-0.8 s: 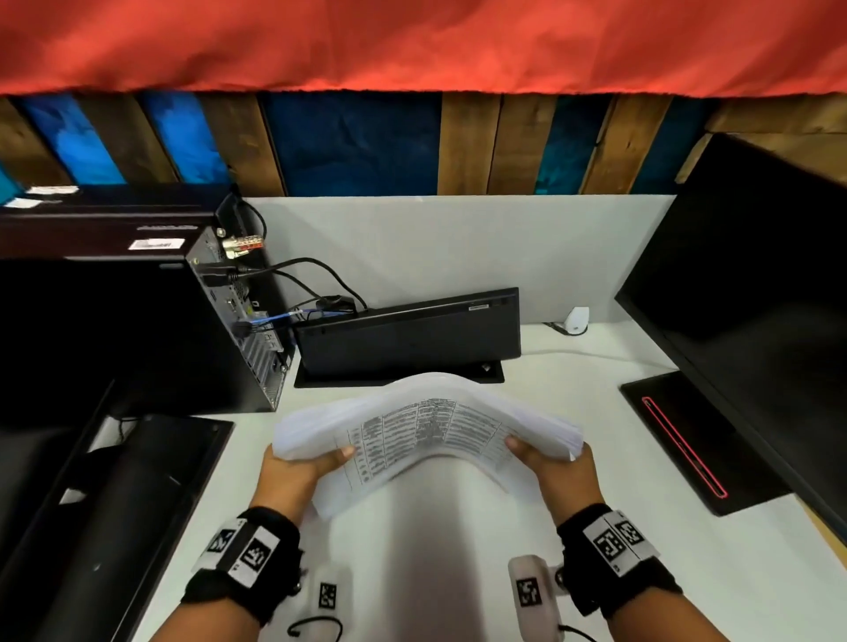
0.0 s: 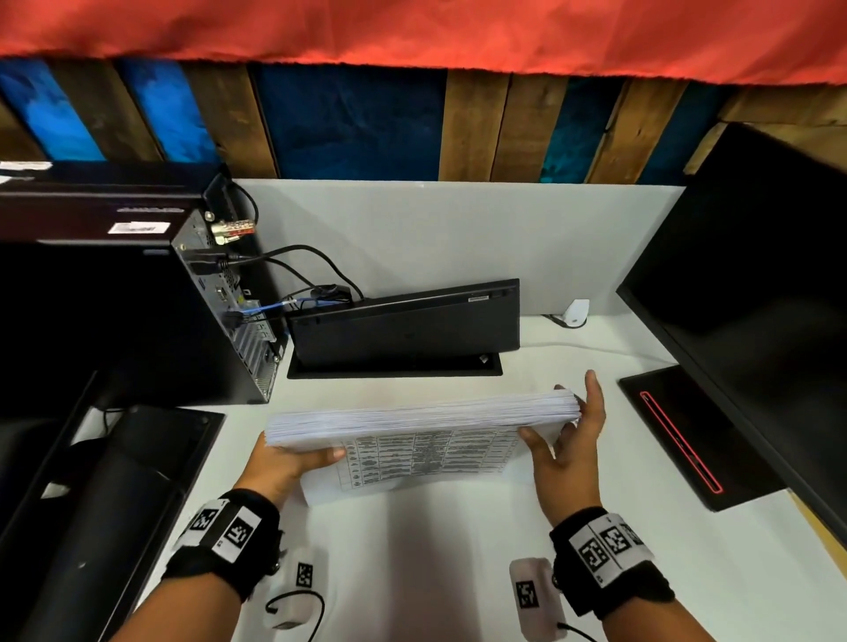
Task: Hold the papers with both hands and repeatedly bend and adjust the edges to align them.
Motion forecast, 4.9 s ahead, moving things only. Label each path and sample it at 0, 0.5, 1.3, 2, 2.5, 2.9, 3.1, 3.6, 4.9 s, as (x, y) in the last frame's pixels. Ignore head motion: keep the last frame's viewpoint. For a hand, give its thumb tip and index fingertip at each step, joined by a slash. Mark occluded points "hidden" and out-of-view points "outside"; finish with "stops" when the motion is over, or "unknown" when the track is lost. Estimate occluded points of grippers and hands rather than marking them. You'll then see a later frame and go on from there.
stack of printed white papers: (423, 443) (425, 448) (410, 430) (418, 470) (421, 395) (423, 436) (421, 430) (421, 465) (401, 428)
left hand: (343, 456)/(335, 420) (354, 467)/(338, 444) (322, 444)/(322, 416) (340, 490)/(327, 463) (335, 483)/(327, 456) (343, 492)/(329, 466) (339, 483)/(323, 453) (345, 486)/(332, 455) (336, 463)/(267, 416)
right hand: (522, 429)/(577, 373) (509, 442)/(559, 393) (512, 452)/(514, 420) (512, 515)/(509, 454) (507, 466)/(508, 445) (499, 481)/(506, 457) (503, 468)/(514, 445) (503, 472)/(515, 444) (480, 404)/(449, 388)

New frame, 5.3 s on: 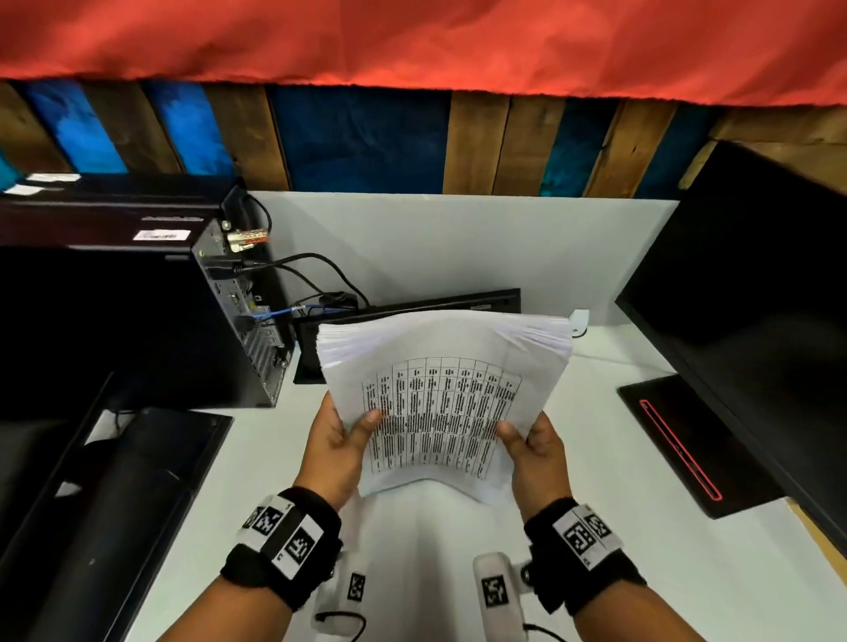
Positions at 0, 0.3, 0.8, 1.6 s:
stack of printed white papers: (438, 404) (451, 405) (450, 411) (522, 419)
left hand: (375, 413)/(368, 382) (405, 408)/(363, 360) (348, 338)/(371, 343) (456, 432)/(451, 430)
right hand: (499, 428)/(500, 397) (506, 419)/(556, 362) (509, 383)/(572, 327) (602, 437)/(596, 424)

